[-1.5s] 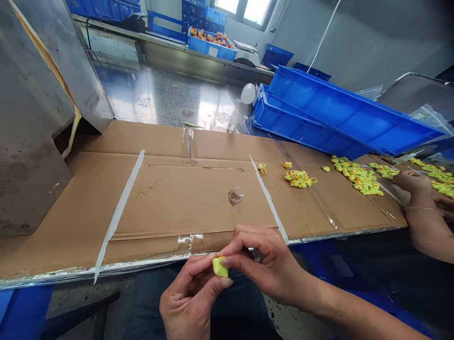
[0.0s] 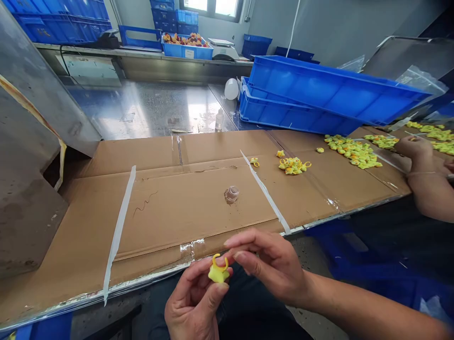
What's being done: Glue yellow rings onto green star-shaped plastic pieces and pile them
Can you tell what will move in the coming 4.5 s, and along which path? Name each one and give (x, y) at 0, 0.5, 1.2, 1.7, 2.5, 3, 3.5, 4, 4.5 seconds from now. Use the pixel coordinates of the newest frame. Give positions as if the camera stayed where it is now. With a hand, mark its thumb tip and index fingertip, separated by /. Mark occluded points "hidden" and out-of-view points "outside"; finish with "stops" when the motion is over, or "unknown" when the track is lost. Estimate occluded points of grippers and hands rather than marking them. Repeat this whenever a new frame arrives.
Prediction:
green plastic star: (218, 274) (215, 272) (216, 267) (217, 266) (213, 255) (212, 260) (215, 270) (214, 271) (214, 257)
yellow plastic ring: (220, 262) (216, 260) (217, 257) (217, 255) (225, 239) (221, 246) (215, 261) hidden hidden
left hand: (226, 277)/(208, 262) (226, 275)/(206, 261) (217, 271)/(207, 256) (222, 269)/(208, 253) (224, 261)/(208, 245) (210, 258)/(215, 246) (213, 261)/(220, 257) (207, 257)/(222, 267) (213, 257)/(210, 246)
right hand: (235, 255)/(225, 246) (215, 260)/(213, 261) (212, 252)/(212, 257) (212, 258)/(212, 257) (222, 231)/(223, 235) (218, 237)/(219, 241) (211, 257)/(212, 259) (209, 261)/(213, 265) (211, 246)/(212, 251)

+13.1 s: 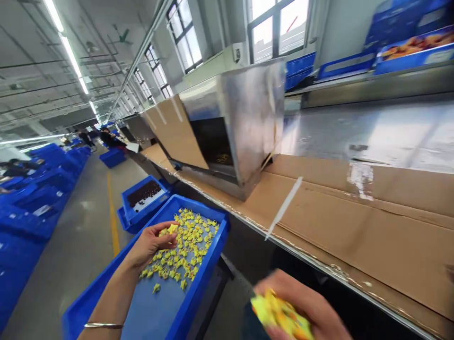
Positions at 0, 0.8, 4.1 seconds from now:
bunch of stars with yellow rings: (281, 316) (186, 301) hidden
single star with yellow ring: (170, 230) (176, 288) hidden
left hand: (178, 233)/(179, 223) (180, 286)/(180, 283) unknown
right hand: (258, 302)/(252, 288) (184, 306)/(184, 301) unknown

